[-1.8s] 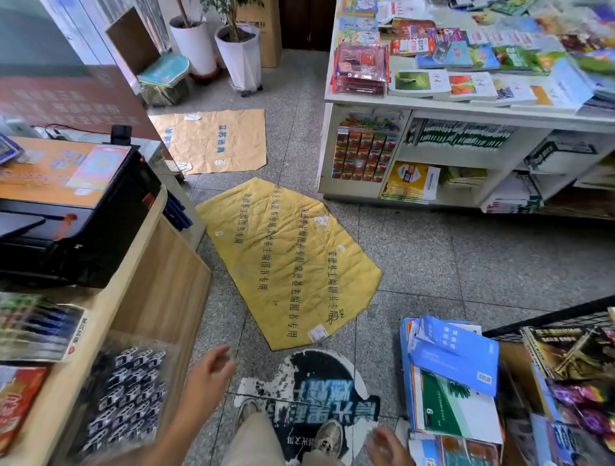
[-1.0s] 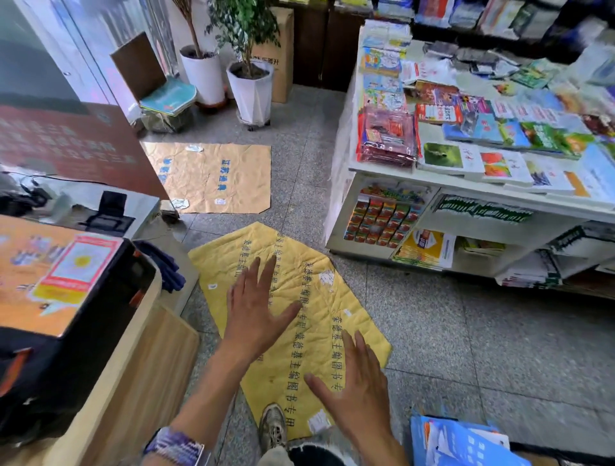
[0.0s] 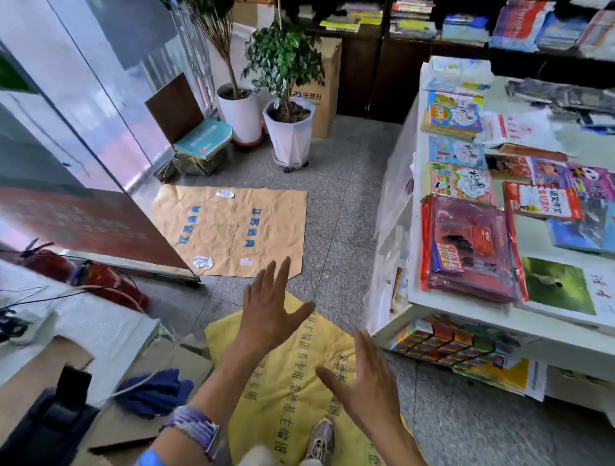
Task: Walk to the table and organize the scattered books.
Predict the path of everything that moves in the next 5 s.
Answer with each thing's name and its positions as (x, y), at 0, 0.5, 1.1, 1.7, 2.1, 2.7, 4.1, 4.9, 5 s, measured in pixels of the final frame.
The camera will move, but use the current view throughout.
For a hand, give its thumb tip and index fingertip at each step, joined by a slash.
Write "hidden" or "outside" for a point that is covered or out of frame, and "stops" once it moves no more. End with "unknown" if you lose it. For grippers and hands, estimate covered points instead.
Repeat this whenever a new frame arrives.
left hand: (312, 298)/(284, 253) (323, 176)/(303, 156) (349, 74)/(337, 57) (379, 26)/(369, 14) (385, 15)/(377, 5) outside (546, 11)/(562, 4) outside outside
right hand: (320, 363)/(359, 322) (329, 224)/(358, 205) (343, 100)/(366, 96) (374, 45)/(389, 47) (379, 29)/(396, 30) (403, 16)/(420, 18) (528, 19)/(543, 32) outside outside

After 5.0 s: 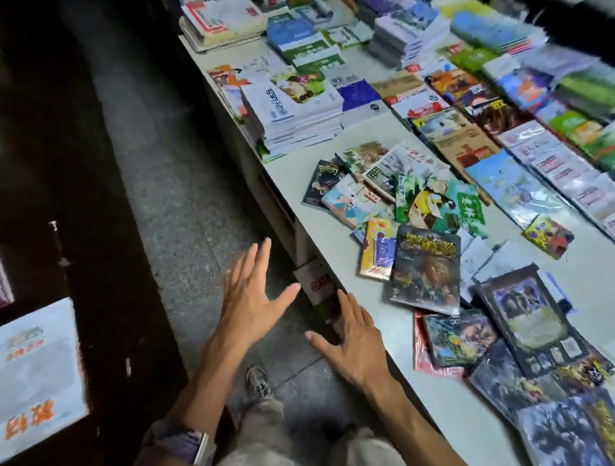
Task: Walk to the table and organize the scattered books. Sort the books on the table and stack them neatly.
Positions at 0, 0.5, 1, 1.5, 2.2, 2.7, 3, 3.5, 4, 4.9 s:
dark wrapped fantasy book with gold title: (426, 270) (426, 270) (426, 270) (427, 267) (434, 285) (421, 282) (423, 283) (411, 254) hidden hidden
purple wrapped fantasy book with gold title: (530, 319) (530, 319) (530, 319) (530, 319) (530, 319) (534, 314) (568, 273) (435, 290) (421, 267) (418, 265)
gray wrapped fantasy book with gold title: (519, 382) (519, 382) (519, 382) (519, 382) (519, 382) (519, 382) (519, 382) (519, 382) (528, 359) (515, 348)
purple wrapped fantasy book with gold title: (567, 430) (567, 430) (567, 430) (567, 430) (567, 430) (567, 430) (567, 430) (567, 430) (567, 430) (543, 401)
left hand: (297, 283)/(265, 236) (388, 240)/(381, 192) (431, 245)/(427, 205) (443, 269)/(437, 241) (427, 267)/(426, 266) (408, 271)/(409, 266) (409, 275)/(413, 264) (411, 268)/(414, 260) (411, 254)/(409, 238) (514, 370)/(493, 349)
right hand: (309, 331)/(341, 286) (388, 291)/(430, 283) (430, 278)/(463, 275) (459, 285)/(481, 290) (477, 305)/(478, 306) (515, 315)/(541, 307) (585, 295)/(588, 288) (464, 296)/(468, 300) (501, 361)/(518, 362) (539, 416)/(557, 428)

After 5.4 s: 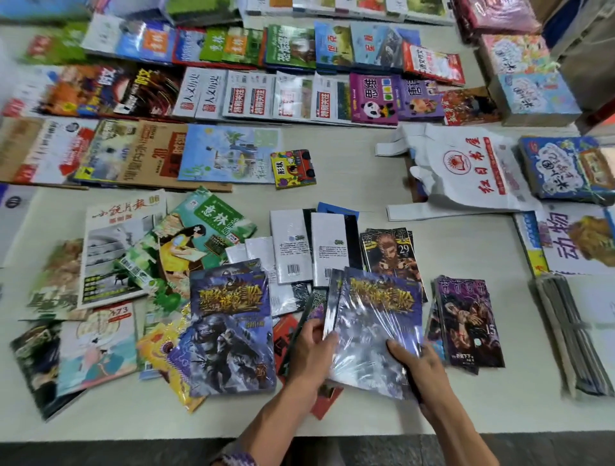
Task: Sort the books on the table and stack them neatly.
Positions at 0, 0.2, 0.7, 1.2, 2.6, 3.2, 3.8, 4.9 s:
purple wrapped fantasy book with gold title: (232, 331) (232, 331) (204, 310) hidden hidden hidden hidden hidden
gray wrapped fantasy book with gold title: (335, 307) (270, 294) hidden hidden hidden hidden hidden hidden
purple wrapped fantasy book with gold title: (376, 331) (336, 327) (242, 332) (197, 334) (366, 363) (487, 259) (483, 269) (483, 269)
dark purple manga volumes, number 15 on top: (467, 322) (467, 322) (467, 322) (467, 322) (467, 322) (467, 322) (470, 330) (418, 363)
left hand: (336, 330)/(326, 320) (283, 321)/(292, 325) (208, 339)/(185, 327) (184, 345)/(185, 315) (359, 345)/(336, 319) (400, 327)/(405, 318) (457, 350)/(431, 330) (382, 368)/(375, 352)
right hand: (384, 343)/(394, 340) (344, 347)/(345, 339) (249, 347)/(268, 330) (209, 346)/(230, 323) (380, 368)/(376, 362) (486, 266)/(471, 269) (462, 346)/(478, 343) (420, 393)/(427, 374)

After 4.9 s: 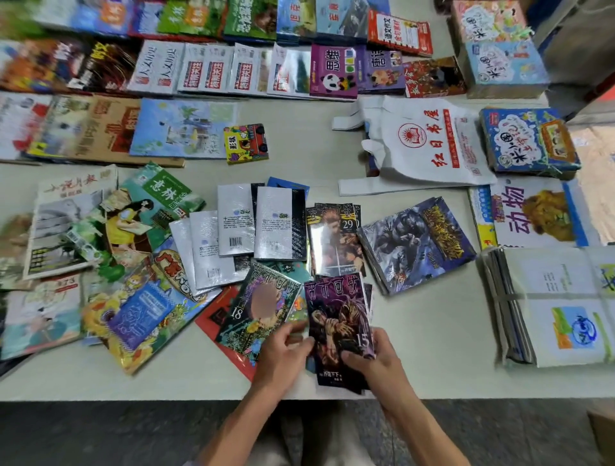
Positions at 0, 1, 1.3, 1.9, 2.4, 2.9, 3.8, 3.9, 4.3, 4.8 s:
dark purple manga volumes, number 15 on top: (339, 330) (328, 317) (325, 307) (281, 302) (271, 291) (273, 288) (272, 289) (272, 289) (273, 285) (265, 284)
green-black manga volume 18: (259, 310) (257, 315) (292, 311) (264, 294) (256, 284) (257, 281) (257, 281) (257, 282) (258, 279) (249, 281)
black-brown manga volumes, number 29 on top: (335, 242) (335, 242) (335, 242) (335, 242) (334, 234) (334, 238) (332, 238) (333, 239) (334, 238) (325, 233)
left hand: (307, 335)/(303, 320) (242, 320)/(243, 302) (284, 317)/(281, 300) (292, 309)/(286, 303) (282, 299)/(272, 293) (284, 297)/(273, 292) (283, 296)/(274, 293) (284, 296)/(273, 293) (286, 293)/(275, 290) (278, 292)/(268, 293)
right hand: (342, 359)/(352, 341) (327, 332)/(339, 312) (313, 323)/(324, 304) (318, 312)/(314, 297) (308, 261)/(347, 234) (322, 249)/(365, 235) (330, 253)/(361, 250) (335, 251)/(364, 248) (331, 246)/(361, 246) (327, 246)/(335, 247)

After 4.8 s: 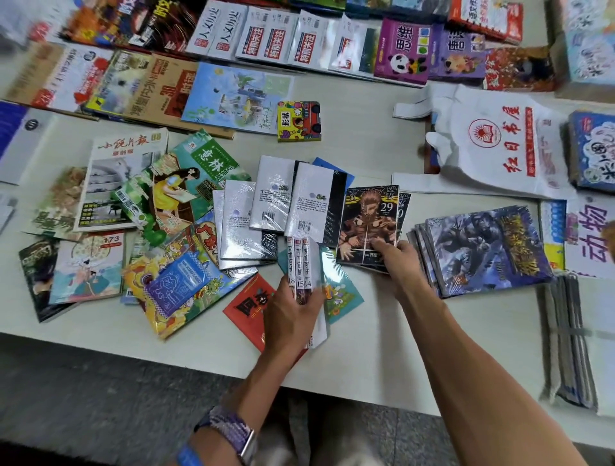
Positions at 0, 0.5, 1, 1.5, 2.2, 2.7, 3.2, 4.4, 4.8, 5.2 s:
dark purple manga volumes, number 15 on top: (306, 274) (315, 270) (322, 282) (427, 325) hidden hidden hidden hidden hidden hidden
green-black manga volume 18: (292, 269) (305, 265) (310, 273) (425, 309) (494, 361) (448, 360) (448, 355) stops
black-brown manga volumes, number 29 on top: (371, 228) (336, 269) (348, 299) (431, 349) (478, 371) hidden hidden hidden hidden hidden
small red comic book: (253, 310) (253, 310) (253, 310) (253, 310) (253, 310) (253, 310) (272, 322) (274, 333) (267, 333) (249, 329)
small teal comic book: (338, 290) (338, 290) (338, 290) (338, 290) (338, 290) (338, 290) (338, 290) (311, 293) (297, 332) (273, 334)
small lime green comic book: hidden hidden hidden (297, 299) (297, 299) (297, 299) (297, 299) (297, 299) (297, 299) (312, 272)
left hand: (319, 285)/(307, 283) (345, 283)/(311, 270) (348, 316)/(321, 271) (407, 361)/(402, 302) (440, 350)/(430, 331) (413, 334)/(410, 348) (282, 324)/(281, 328) (242, 325)/(242, 320) (248, 326)/(249, 325) (257, 335)/(252, 324)
right hand: (373, 242)/(380, 245) (322, 319)/(339, 302) (360, 331)/(358, 298) (442, 363)/(438, 319) (476, 363)/(510, 360) (400, 406)/(429, 363) (336, 333)/(341, 318) (320, 310)/(336, 310) (306, 357)/(311, 356) (297, 296)/(329, 284)

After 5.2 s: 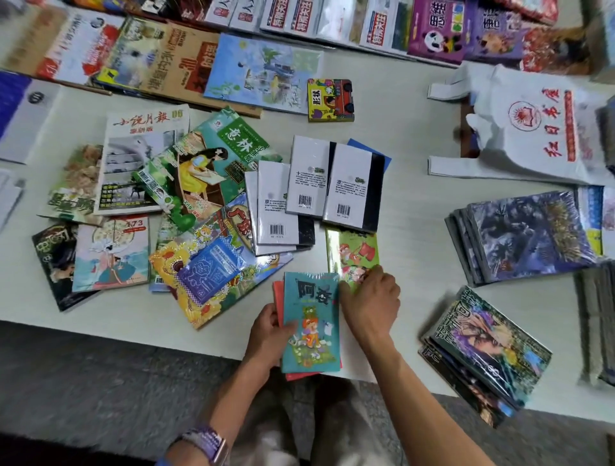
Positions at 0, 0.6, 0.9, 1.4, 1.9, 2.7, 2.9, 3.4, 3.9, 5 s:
small red comic book: (280, 317) (276, 313) (277, 311) (294, 284) (295, 275) stops
small teal comic book: (311, 322) (309, 325) (310, 326) (316, 300) (302, 293) stops
small lime green comic book: (353, 258) (351, 255) (355, 261) (365, 297) (336, 311) stops
bunch of manga with white back covers: (312, 192) (312, 192) (312, 192) (312, 192) (312, 192) (292, 189) (282, 191) (246, 202) (252, 220) (482, 273)
left hand: (295, 323)/(290, 311) (293, 324)/(289, 317) (294, 325)/(290, 315) (305, 300)/(306, 288) (273, 244)/(262, 229) (290, 196)/(244, 198) (286, 211)/(261, 196) (247, 246)/(215, 205) (259, 226)/(236, 202) (458, 268)/(457, 264)
right hand: (339, 282)/(369, 271) (329, 274)/(380, 269) (359, 273)/(363, 277) (363, 323)/(364, 316) (361, 254)/(374, 244) (306, 202)/(321, 203) (295, 209)/(306, 200) (264, 225)/(255, 187) (267, 224)/(294, 187) (486, 318)/(503, 292)

